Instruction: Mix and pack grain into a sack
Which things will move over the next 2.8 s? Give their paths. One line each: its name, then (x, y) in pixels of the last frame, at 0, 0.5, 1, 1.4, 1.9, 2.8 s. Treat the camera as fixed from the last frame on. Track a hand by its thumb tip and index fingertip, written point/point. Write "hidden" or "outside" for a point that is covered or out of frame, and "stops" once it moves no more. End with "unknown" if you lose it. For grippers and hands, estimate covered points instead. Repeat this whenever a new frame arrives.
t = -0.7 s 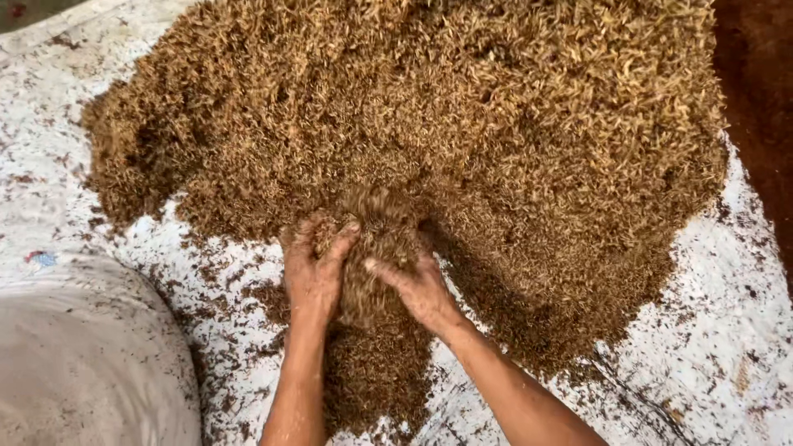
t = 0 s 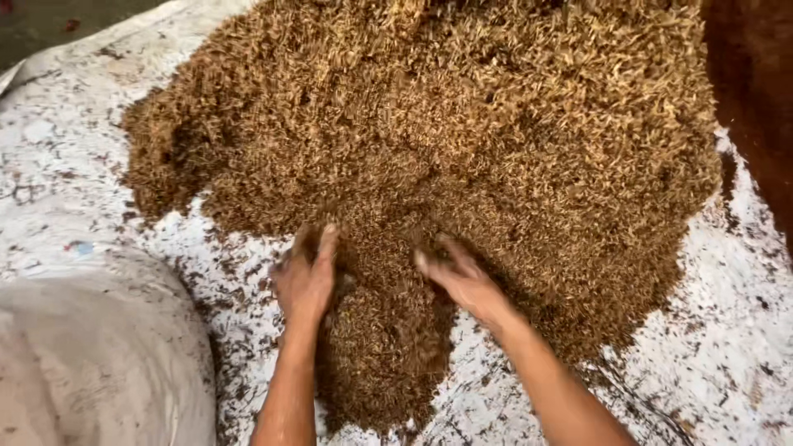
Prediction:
double handful of brown grain: (378, 279) (358, 250) (374, 297) (385, 314) (382, 281) outside
left hand: (335, 226)/(306, 235) (362, 246)/(336, 222) (391, 344)/(378, 302) (330, 306)/(288, 277) (378, 281)/(341, 289) outside
right hand: (411, 284)/(433, 236) (375, 276)/(367, 232) (445, 359)/(408, 302) (442, 315)/(465, 270) (393, 309)/(423, 265) unknown

